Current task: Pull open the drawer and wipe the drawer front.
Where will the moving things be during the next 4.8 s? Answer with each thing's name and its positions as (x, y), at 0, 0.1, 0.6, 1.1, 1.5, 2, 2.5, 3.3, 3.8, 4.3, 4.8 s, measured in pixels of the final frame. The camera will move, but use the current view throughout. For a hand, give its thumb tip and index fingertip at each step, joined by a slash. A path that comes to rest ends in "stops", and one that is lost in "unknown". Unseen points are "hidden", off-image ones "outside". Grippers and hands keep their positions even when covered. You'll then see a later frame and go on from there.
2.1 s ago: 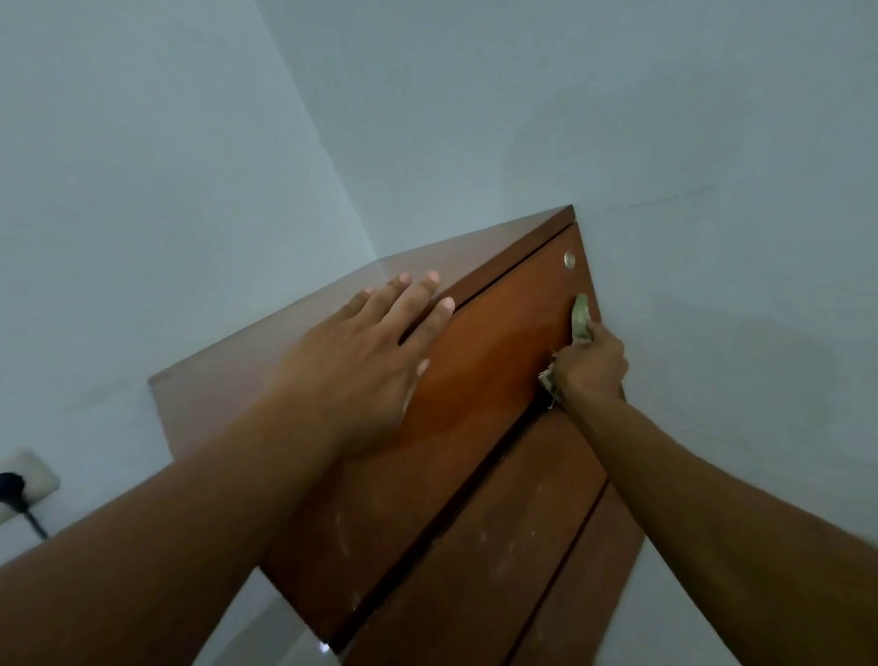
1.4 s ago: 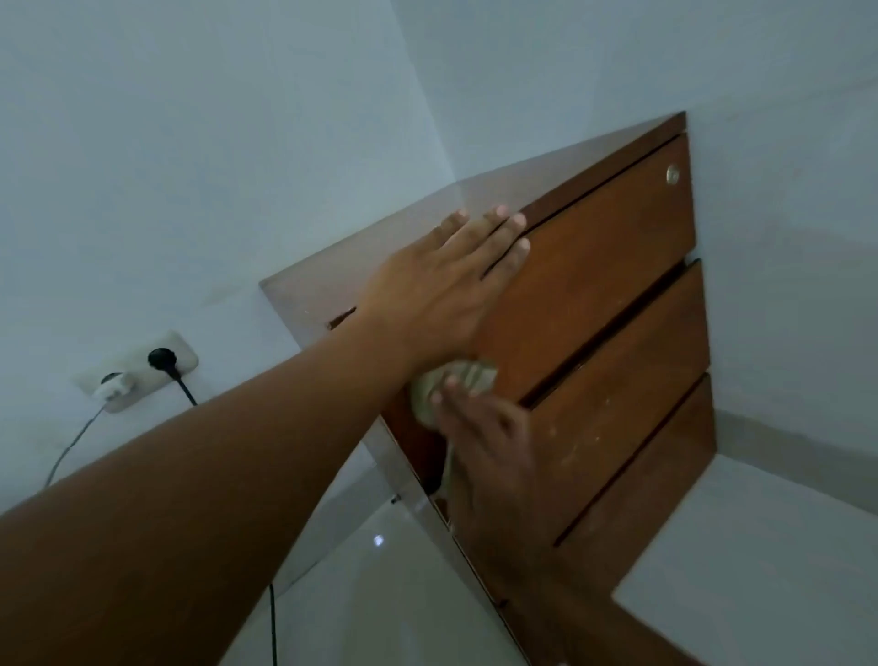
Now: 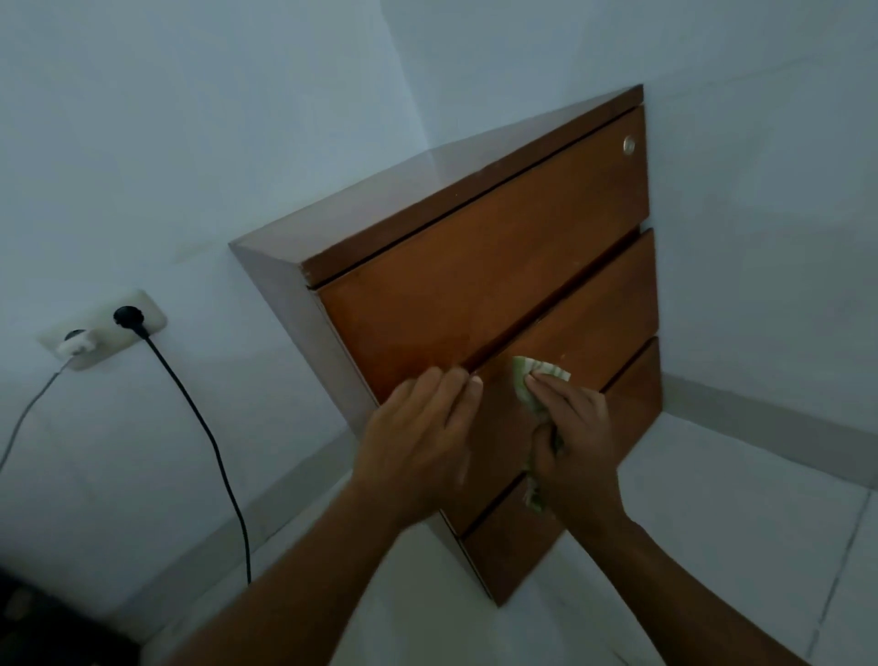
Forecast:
green striped cloth: (535, 387) (541, 389) (547, 395) (549, 395) (572, 365) (527, 379) (520, 381) (584, 303) (542, 360) (572, 328) (482, 414)
brown wooden drawer: (556, 350) (556, 350) (556, 350) (554, 365) (615, 398) (615, 406) (615, 397) (615, 391) (587, 353) (576, 346) (576, 346)
left hand: (457, 431)/(466, 378) (477, 465)/(465, 411) (493, 458)/(442, 396) (492, 437)/(435, 371) (529, 453)/(461, 384) (498, 479)/(433, 416) (509, 474)/(457, 379) (557, 420)/(536, 319) (524, 407)/(524, 319) (519, 407)/(535, 312) (517, 370)/(536, 311)
right hand: (551, 421)/(536, 379) (561, 423)/(545, 381) (568, 429)/(547, 384) (569, 422)/(548, 378) (593, 390)/(576, 342) (543, 416)/(512, 387) (544, 417)/(514, 396) (604, 343)/(576, 318) (551, 392)/(553, 351) (556, 355)/(579, 322) (466, 453)/(477, 408)

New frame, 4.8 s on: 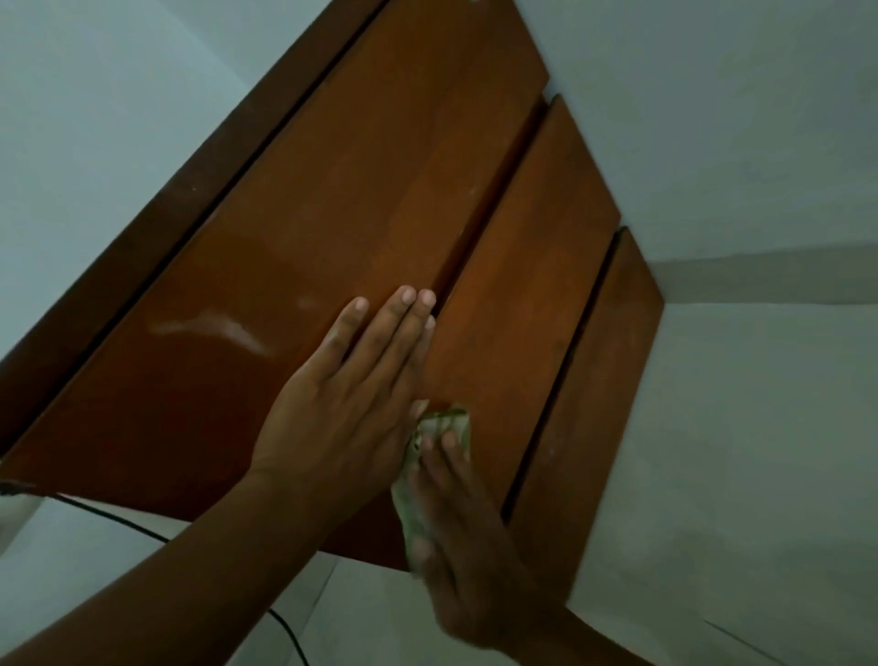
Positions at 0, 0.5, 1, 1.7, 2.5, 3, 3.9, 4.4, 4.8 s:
green striped cloth: (425, 453) (548, 233) (469, 242) (552, 150) (562, 256) (426, 509) (571, 380) (536, 387) (581, 397)
brown wooden drawer: (583, 426) (583, 426) (583, 426) (583, 426) (583, 426) (583, 426) (583, 426) (583, 426) (553, 565)
left hand: (432, 393)/(425, 298) (432, 384)/(432, 296) (444, 378)/(425, 281) (482, 353)/(442, 262) (475, 343)/(436, 260) (468, 336)/(440, 258) (544, 624)/(502, 535) (569, 580)/(494, 521) (578, 554)/(485, 512)
right hand: (421, 518)/(416, 447) (539, 261)/(559, 218) (475, 287)/(469, 235) (549, 193)/(567, 146) (549, 299)/(571, 257) (399, 592)/(394, 521) (580, 380)/(563, 347) (550, 396)/(527, 354) (594, 403)/(566, 363)

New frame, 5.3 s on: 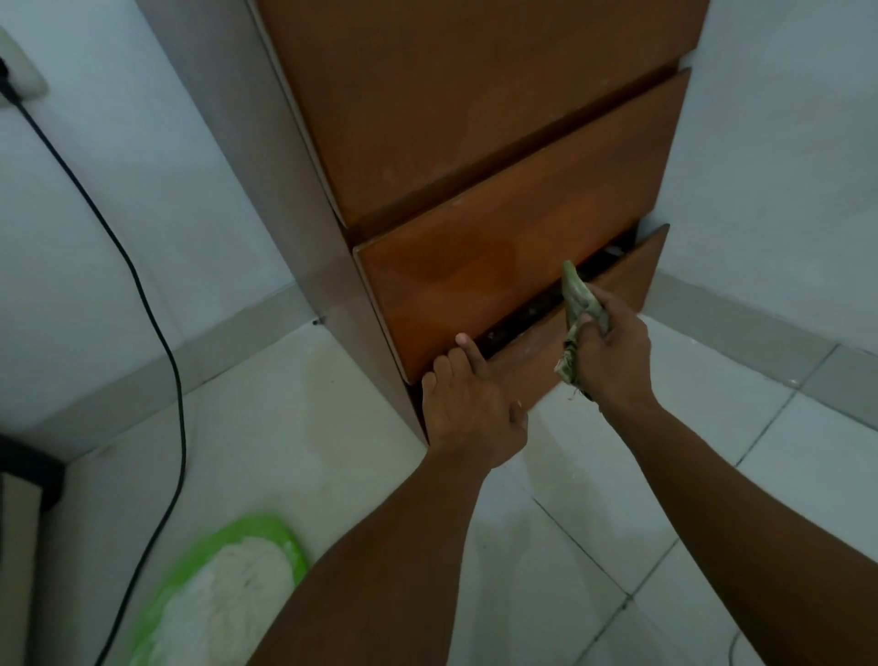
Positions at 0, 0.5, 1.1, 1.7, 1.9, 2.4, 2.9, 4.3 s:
green striped cloth: (578, 309) (533, 348) (485, 360) (546, 314) (572, 290) (645, 233) (650, 301) (555, 314)
brown wooden drawer: (546, 357) (531, 374) (548, 354) (551, 366) (553, 362) (580, 339) (575, 345) (546, 325)
left hand: (517, 402)/(454, 335) (472, 448)/(438, 383) (449, 471)/(426, 400) (506, 425)/(511, 347) (530, 376)/(538, 309) (572, 340)/(583, 285) (569, 344)/(584, 282) (486, 346)/(523, 301)
right hand: (591, 321)/(584, 284) (554, 354)/(523, 314) (488, 355)/(475, 361) (553, 334)/(540, 316) (580, 309)/(564, 298) (650, 250)/(644, 238) (678, 303)/(661, 295) (534, 332)/(554, 317)

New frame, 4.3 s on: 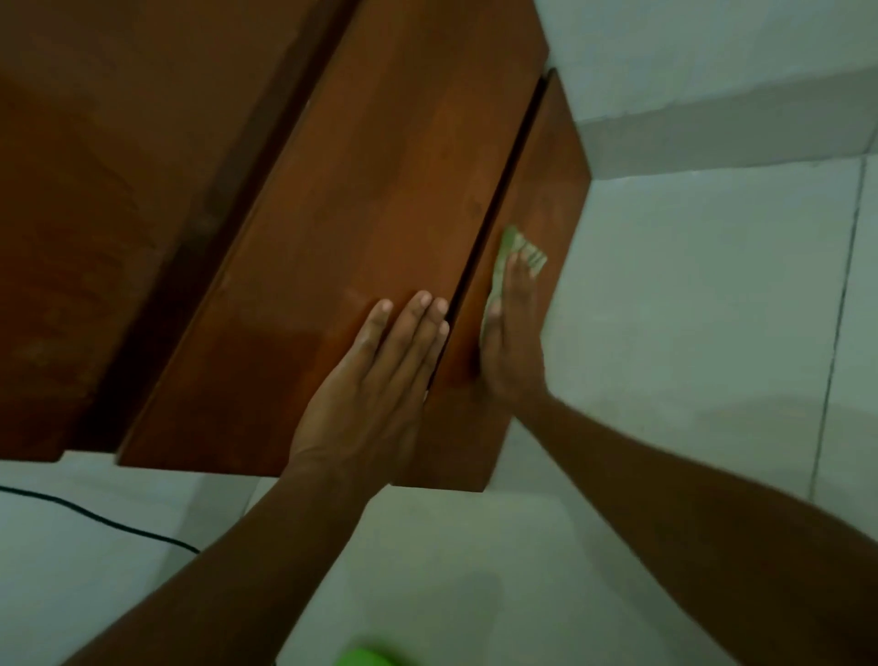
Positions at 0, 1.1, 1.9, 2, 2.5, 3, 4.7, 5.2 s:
green striped cloth: (510, 264) (482, 338) (521, 178) (540, 138) (569, 210) (490, 423) (748, 119) hidden
left hand: (441, 388)/(447, 308) (457, 328)/(462, 240) (460, 313)/(466, 233) (456, 316)/(457, 236) (467, 319)/(470, 232) (464, 324)/(467, 242) unknown
right hand: (500, 301)/(513, 266) (481, 382)/(485, 333) (509, 223)/(518, 184) (526, 179)/(538, 142) (567, 217)/(582, 201) (485, 439)/(504, 397) (716, 82)/(670, 159) unknown

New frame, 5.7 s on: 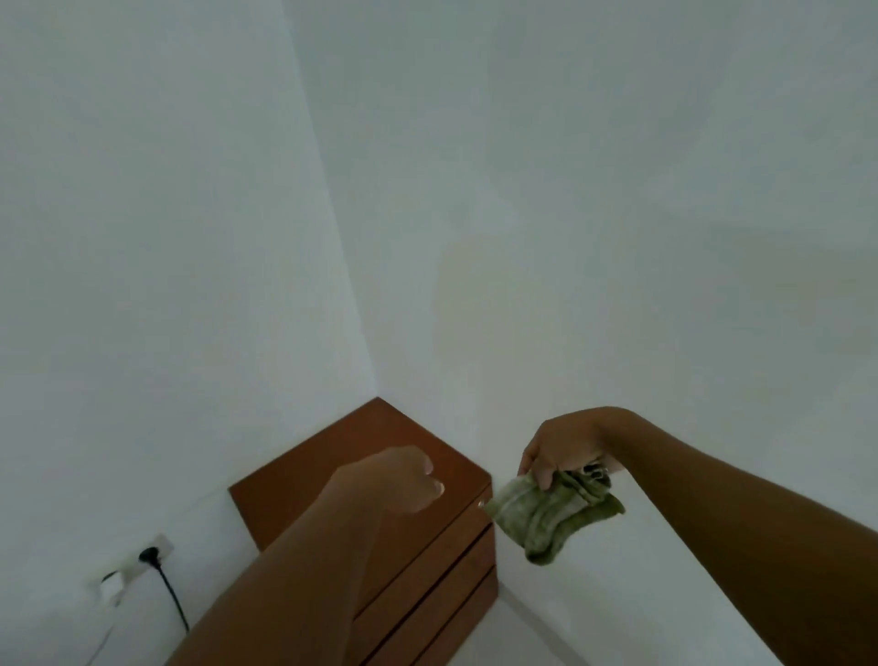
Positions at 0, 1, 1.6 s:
green striped cloth: (551, 511) (446, 441) (455, 453)
left hand: (444, 486)/(425, 469) (384, 439)/(382, 442) (415, 460)/(419, 467)
right hand: (548, 487)/(530, 490) (446, 424)/(432, 432) (451, 442)/(442, 450)

